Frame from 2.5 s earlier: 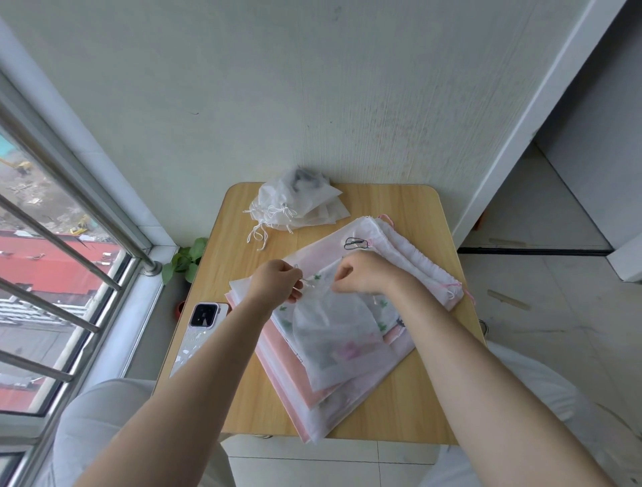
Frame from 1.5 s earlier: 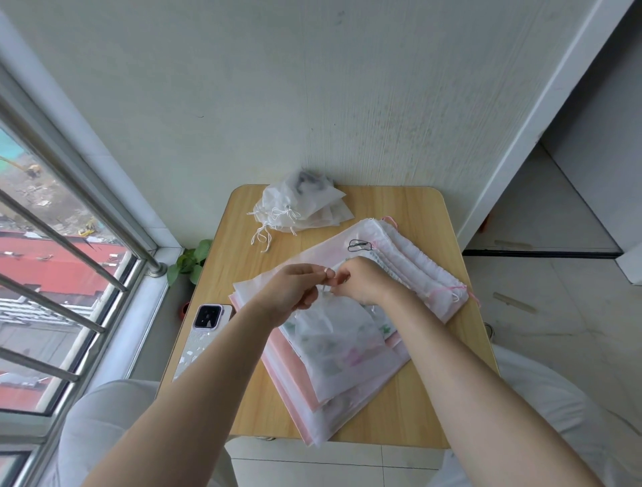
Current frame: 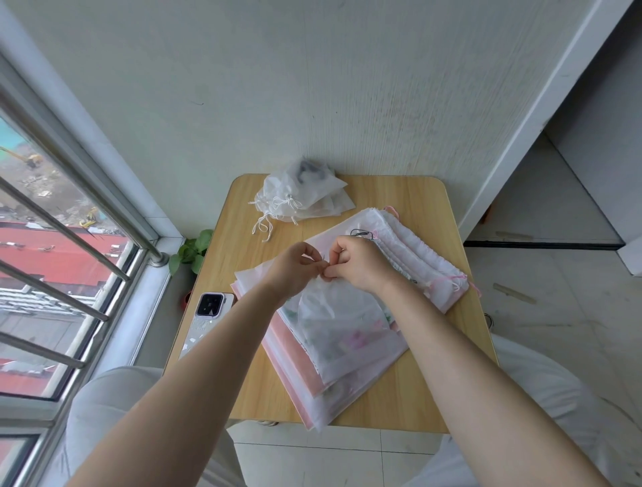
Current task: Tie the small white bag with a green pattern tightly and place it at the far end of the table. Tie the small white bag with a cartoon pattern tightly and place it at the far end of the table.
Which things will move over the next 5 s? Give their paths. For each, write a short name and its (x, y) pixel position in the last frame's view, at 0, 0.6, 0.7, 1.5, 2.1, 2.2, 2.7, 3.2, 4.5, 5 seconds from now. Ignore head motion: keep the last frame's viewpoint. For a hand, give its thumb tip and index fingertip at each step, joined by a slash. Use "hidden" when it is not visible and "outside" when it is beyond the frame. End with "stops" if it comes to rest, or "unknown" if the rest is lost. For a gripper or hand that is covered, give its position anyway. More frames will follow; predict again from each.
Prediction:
small translucent white drawstring bag with pink cartoon pattern: (339, 318) (347, 327) (346, 327) (341, 330) (341, 329) (339, 329) (347, 321) (331, 283) (303, 189) (303, 189)
small white drawstring bag with green cactus pattern: (292, 313) (292, 313) (292, 313) (292, 313) (292, 313) (292, 313) (292, 313) (292, 313) (342, 292) (334, 285)
left hand: (325, 262)/(318, 261) (327, 270)/(325, 270) (330, 273)/(325, 270) (327, 271)/(323, 266) (335, 268)/(327, 270) (331, 266)/(324, 275) (312, 277)/(295, 290) (303, 240)/(297, 249) (331, 241)/(327, 231) (321, 235)/(322, 234)
right hand: (328, 275)/(335, 266) (329, 267)/(332, 262) (329, 265)/(330, 262) (331, 272)/(334, 280) (332, 276)/(336, 279) (332, 275)/(331, 279) (349, 265)/(353, 271) (351, 267)/(355, 260) (362, 237)/(356, 243) (345, 228)/(339, 228)

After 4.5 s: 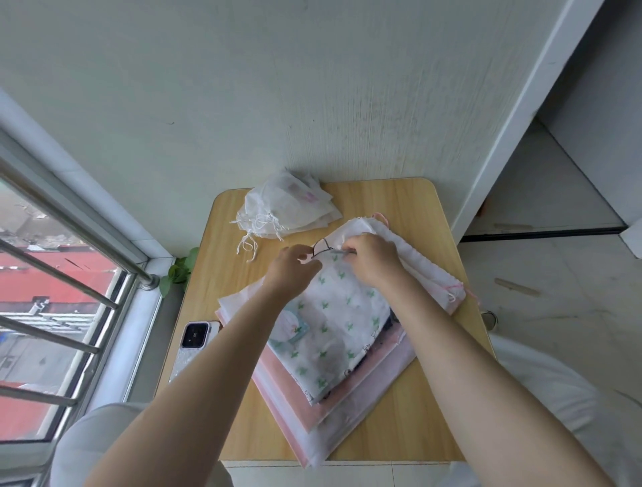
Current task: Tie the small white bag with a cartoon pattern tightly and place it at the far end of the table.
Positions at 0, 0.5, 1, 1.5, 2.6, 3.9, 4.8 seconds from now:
small white drawstring bag with green cactus pattern: (329, 316) (294, 334) (253, 344) (268, 353) (265, 347) (269, 373) (276, 376)
left hand: (317, 259)/(313, 248) (304, 255)/(305, 254) (256, 248)/(247, 265) (239, 288)/(229, 302) (262, 269)/(271, 274) (295, 275)/(307, 282) (299, 266)/(305, 281)
right hand: (349, 252)/(344, 258) (330, 245)/(324, 245) (342, 244)/(348, 257) (376, 231)/(372, 235) (348, 264)/(350, 271) (304, 252)/(322, 253) (303, 277)/(312, 292)

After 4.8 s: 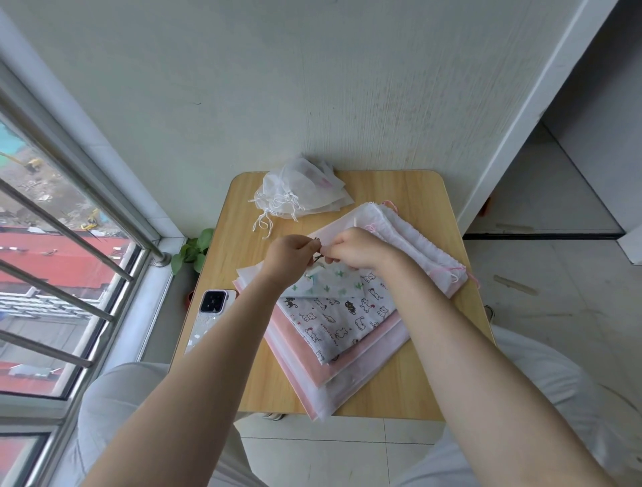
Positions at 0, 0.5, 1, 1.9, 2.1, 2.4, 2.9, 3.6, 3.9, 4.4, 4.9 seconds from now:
left hand: (316, 240)/(320, 254) (328, 260)/(339, 275) (323, 247)/(331, 264) (318, 259)/(320, 244) (312, 258)/(316, 246) (311, 255)/(314, 248) (316, 251)/(317, 244) (308, 239)/(307, 244) (305, 240)/(305, 245) (293, 248)/(295, 253) (288, 256)/(290, 260)
right hand: (320, 249)/(327, 264) (323, 210)/(323, 221) (330, 243)/(318, 244) (329, 236)/(321, 229) (322, 247)/(317, 241) (319, 255)/(315, 251) (318, 261)/(316, 255) (342, 232)/(341, 238) (350, 209)/(358, 223) (325, 252)/(328, 254) (323, 249)/(325, 253)

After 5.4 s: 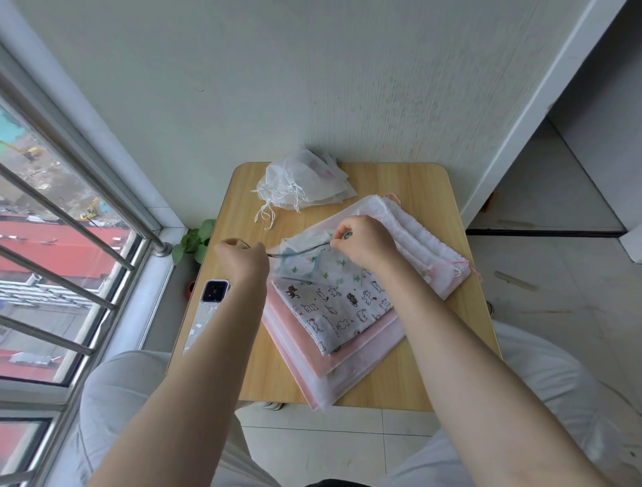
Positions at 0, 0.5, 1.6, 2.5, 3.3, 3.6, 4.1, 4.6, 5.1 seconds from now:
small white drawstring bag with green cactus pattern: (319, 262) (330, 271) (333, 273) (346, 279) (349, 294) (350, 295) (352, 293) (349, 290) (348, 289)
left hand: (258, 246)/(242, 243) (312, 242)/(306, 244) (314, 233)/(325, 245) (321, 244)/(331, 257) (324, 250)/(318, 246) (329, 250)/(322, 250) (327, 254)/(326, 255) (328, 255)/(324, 253) (332, 248)/(333, 248)
right hand: (335, 240)/(338, 243) (329, 237)/(331, 238) (329, 247)/(330, 251) (329, 211)/(319, 182) (325, 257)/(329, 247) (336, 261)/(333, 252) (338, 256)/(334, 251) (337, 245)/(329, 246) (338, 241)/(330, 240)

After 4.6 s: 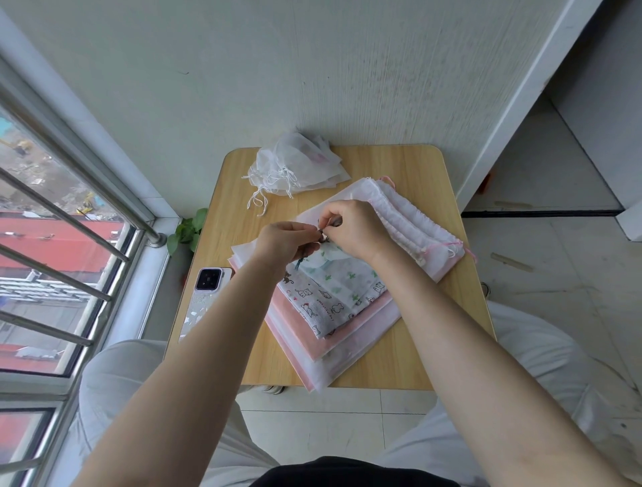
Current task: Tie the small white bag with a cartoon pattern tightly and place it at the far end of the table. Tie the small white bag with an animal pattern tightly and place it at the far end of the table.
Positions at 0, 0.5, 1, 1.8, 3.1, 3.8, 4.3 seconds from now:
small white drawstring bag with green cactus pattern: (342, 273) (341, 272) (347, 276) (342, 270) (333, 255) (351, 123) (294, 135)
left hand: (320, 239)/(316, 237) (324, 232)/(325, 232) (315, 235)/(314, 236) (316, 236)/(316, 236) (310, 257)/(301, 243) (298, 174)/(296, 153) (297, 168)/(291, 154)
right hand: (329, 229)/(321, 229) (330, 225)/(322, 223) (332, 228)/(326, 235) (327, 238)/(327, 238) (360, 230)/(355, 232) (363, 120)/(366, 110) (320, 163)/(311, 145)

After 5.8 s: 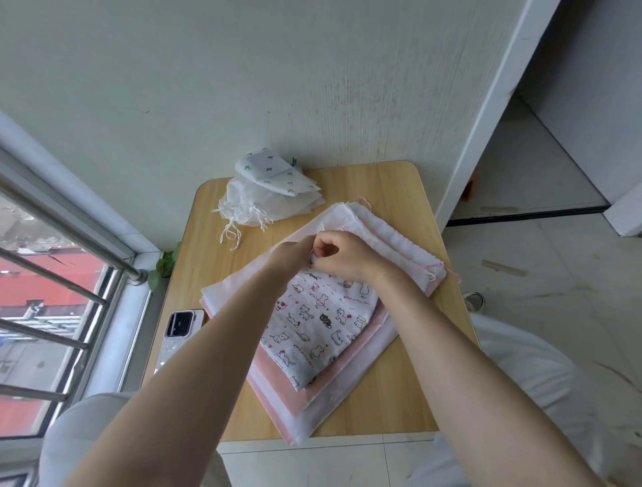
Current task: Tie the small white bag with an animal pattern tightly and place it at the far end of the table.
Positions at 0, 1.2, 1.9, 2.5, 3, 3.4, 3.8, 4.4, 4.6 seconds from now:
small white drawstring bag with animal pattern: (316, 321) (304, 308) (308, 322) (306, 326) (309, 333) (311, 331) (313, 335) stops
left hand: (315, 237)/(315, 257) (200, 267)/(203, 276) (233, 263)/(235, 282) (268, 259)/(277, 270) (285, 273)/(289, 285) (272, 285)/(275, 292) (279, 291)/(278, 304) (277, 295)/(287, 304) (282, 291)/(291, 299)
right hand: (314, 263)/(322, 261) (338, 225)/(332, 231) (333, 251)/(335, 259) (262, 254)/(281, 264) (269, 248)/(271, 268) (276, 291)/(275, 279) (284, 295)/(283, 291) (274, 286)/(285, 286) (284, 289)/(289, 287)

